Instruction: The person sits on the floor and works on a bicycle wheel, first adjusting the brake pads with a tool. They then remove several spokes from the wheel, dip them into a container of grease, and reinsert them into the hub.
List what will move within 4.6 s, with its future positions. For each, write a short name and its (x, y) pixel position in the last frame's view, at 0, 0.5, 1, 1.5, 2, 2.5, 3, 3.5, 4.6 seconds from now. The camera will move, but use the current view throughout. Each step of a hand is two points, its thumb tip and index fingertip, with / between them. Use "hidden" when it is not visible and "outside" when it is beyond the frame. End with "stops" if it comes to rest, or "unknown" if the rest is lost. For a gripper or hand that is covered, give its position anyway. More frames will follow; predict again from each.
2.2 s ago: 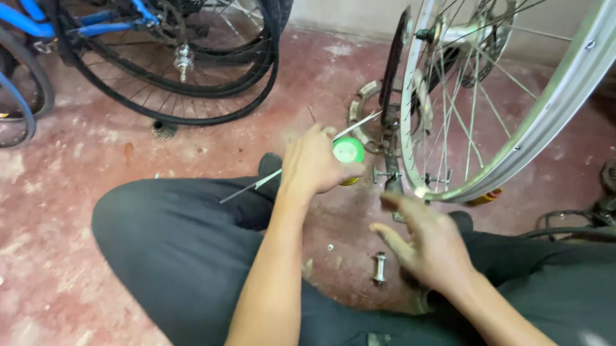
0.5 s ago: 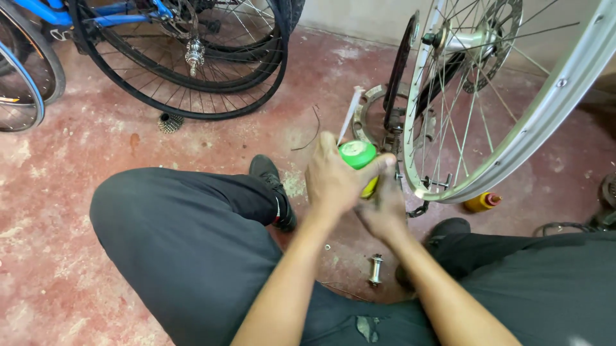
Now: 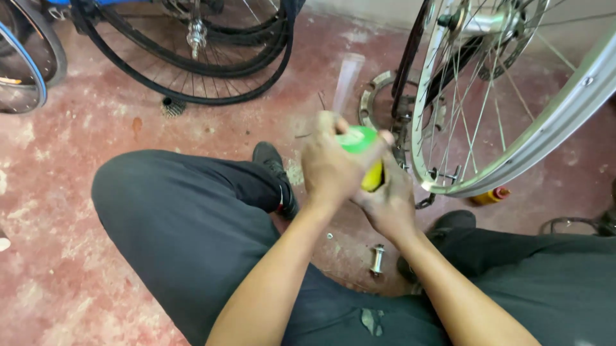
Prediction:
yellow plastic jar: (370, 173) (360, 187) (376, 162) (369, 173) (372, 170) (356, 167) (364, 167) stops
green jar lid: (357, 140) (356, 159) (340, 166) (331, 170) (325, 185) stops
bunch of metal spokes: (339, 108) (367, 118) (311, 114) (315, 163) (326, 139) (352, 175) (342, 152) (338, 143) (343, 145)
left hand: (386, 146)/(344, 137) (386, 184)/(366, 129) (345, 101)/(323, 120) (327, 149)/(321, 171) (336, 137)/(333, 146) (328, 142)/(350, 144) (337, 141)/(362, 144) (339, 147)/(361, 150) (336, 142)/(362, 142)
right hand: (341, 190)/(362, 160) (331, 203)/(343, 174) (343, 181)/(383, 160) (332, 195)/(367, 145) (333, 200)/(368, 140) (333, 210)/(360, 142) (337, 217)/(363, 169) (337, 201)/(358, 178) (371, 184)/(373, 165)

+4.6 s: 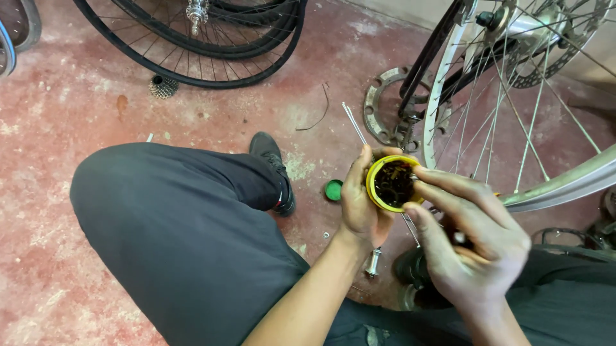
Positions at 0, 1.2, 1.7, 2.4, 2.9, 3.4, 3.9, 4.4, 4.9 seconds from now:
yellow plastic jar: (395, 183) (409, 180) (494, 205) (433, 215) (401, 196) (400, 201) (405, 201) (401, 200) (399, 202)
bunch of metal spokes: (371, 154) (378, 149) (377, 168) (397, 153) (369, 146) (373, 152) (381, 156) (373, 154) (372, 158)
left hand: (362, 149)/(394, 153) (375, 154)/(407, 144) (348, 141)/(374, 136) (398, 154)/(430, 181) (372, 149)/(414, 165) (377, 154)/(417, 172) (385, 160)/(421, 178) (379, 156)/(415, 174) (377, 161)/(412, 177)
right hand: (411, 209)/(418, 187) (396, 217)/(450, 150) (437, 250)/(518, 157) (412, 237)/(450, 170) (404, 234)/(454, 169) (391, 252)/(406, 213) (399, 240)/(403, 203) (402, 242)/(406, 210) (403, 250)/(401, 231)

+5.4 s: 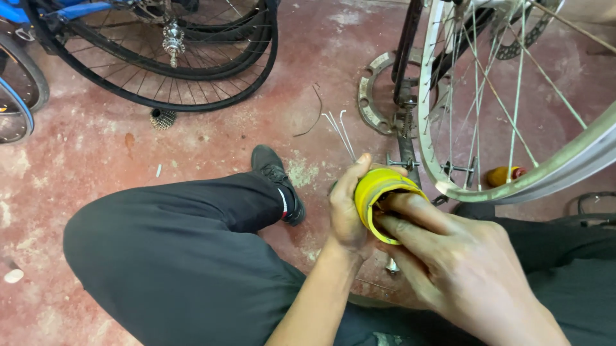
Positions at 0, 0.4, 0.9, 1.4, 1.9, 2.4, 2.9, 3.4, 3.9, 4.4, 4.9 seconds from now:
yellow plastic jar: (389, 204) (380, 197) (372, 181) (353, 161) (373, 180) (410, 216) (402, 214) (379, 202) stops
bunch of metal spokes: (352, 157) (341, 158) (357, 186) (358, 172) (337, 157) (349, 163) (366, 155) (338, 159) (339, 159) (343, 158) (351, 162)
left hand: (359, 158)/(399, 171) (347, 160)/(387, 167) (338, 162)/(364, 172) (335, 162)/(375, 139) (340, 155)/(381, 145) (344, 155)/(381, 165) (363, 155)/(404, 180) (345, 156)/(389, 166) (347, 157)/(388, 169) (352, 156)/(390, 168) (358, 161)/(393, 175)
right hand: (395, 255)/(384, 226) (388, 262)/(386, 223) (393, 277)/(390, 227) (359, 265)/(361, 221) (381, 234)/(426, 157) (374, 252)/(418, 167) (379, 242)/(414, 166) (375, 256)/(417, 191) (365, 274)/(376, 231) (368, 259)/(374, 229) (381, 256)/(388, 235)

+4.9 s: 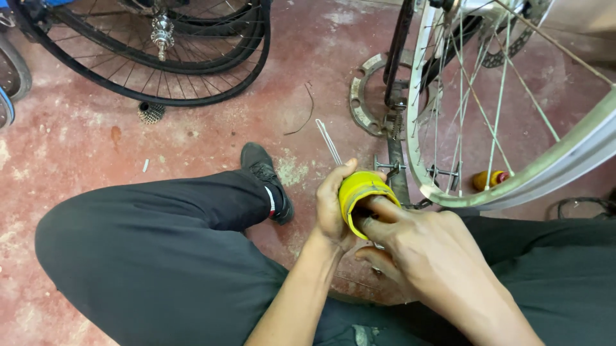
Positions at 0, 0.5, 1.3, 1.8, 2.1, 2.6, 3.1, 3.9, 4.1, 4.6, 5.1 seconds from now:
yellow plastic jar: (369, 203) (371, 202) (360, 201) (367, 201) (373, 201) (341, 173) (329, 172) (332, 197) (342, 213) (337, 239) (325, 263)
bunch of metal spokes: (340, 163) (340, 160) (353, 197) (356, 196) (360, 197) (350, 186) (340, 176) (241, 148) (231, 150) (286, 150) (314, 162)
small metal spoke nipple: hidden hidden (363, 204) (399, 206) (431, 243) (373, 215) (358, 206) hidden hidden hidden hidden
left hand: (347, 164)/(380, 177) (346, 160)/(382, 173) (342, 160)/(379, 170) (345, 161)/(383, 170) (346, 163)/(384, 169) (326, 160)/(352, 153) (324, 156)/(353, 148) (236, 126)/(261, 128) (225, 126)/(249, 132) (269, 121)/(286, 127) (290, 111)/(312, 114)
right hand: (366, 257)/(373, 237) (364, 258)/(363, 227) (373, 243)/(369, 214) (408, 224)/(413, 211) (443, 250)/(438, 233) (382, 233)/(382, 224) (369, 220)/(366, 202) (332, 218)/(345, 183) (342, 231)/(352, 204) (343, 255)/(348, 222) (329, 208)/(328, 224)

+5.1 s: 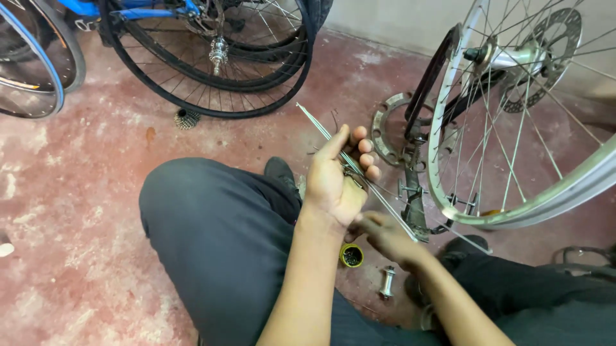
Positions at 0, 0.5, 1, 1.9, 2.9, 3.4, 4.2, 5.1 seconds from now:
bunch of metal spokes: (356, 171) (359, 206) (363, 193) (414, 156) (361, 187) (368, 194) (358, 186) (329, 176)
small metal spoke nipple: hidden hidden hidden (380, 219) (401, 222) (414, 224) (415, 218) (423, 206)
left hand: (341, 125)/(361, 129) (346, 152)/(368, 162) (337, 150)/(387, 163) (347, 168)/(376, 165) (372, 161)/(408, 167) (383, 168)/(423, 169) (372, 167)/(411, 167) (331, 163)/(366, 193)
right hand: (355, 217)/(351, 232) (394, 275)/(376, 264) (384, 244)/(377, 261) (419, 216)/(400, 232) (382, 239)/(391, 223) (419, 223)/(425, 205) (422, 227)/(427, 224) (427, 209)/(430, 214)

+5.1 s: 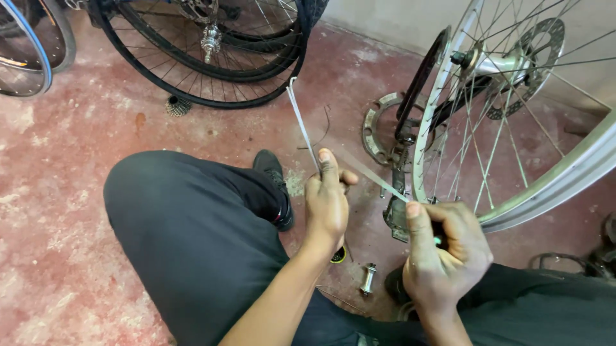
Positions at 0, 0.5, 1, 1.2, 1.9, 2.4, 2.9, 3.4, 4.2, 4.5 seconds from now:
bunch of metal spokes: (318, 168) (349, 176) (331, 174) stops
left hand: (320, 155)/(354, 187) (384, 181)/(389, 190) (363, 168)/(379, 177) (370, 172)/(383, 181) (373, 173)/(383, 186) stops
right hand: (412, 205)/(414, 210) (409, 206)/(422, 200) (405, 218)/(424, 197) (402, 220)/(421, 205) (400, 222)/(414, 208) (406, 211)/(397, 211) (411, 212)/(389, 214) (417, 208)/(396, 218) (413, 208)/(400, 219) (409, 214)/(412, 209)

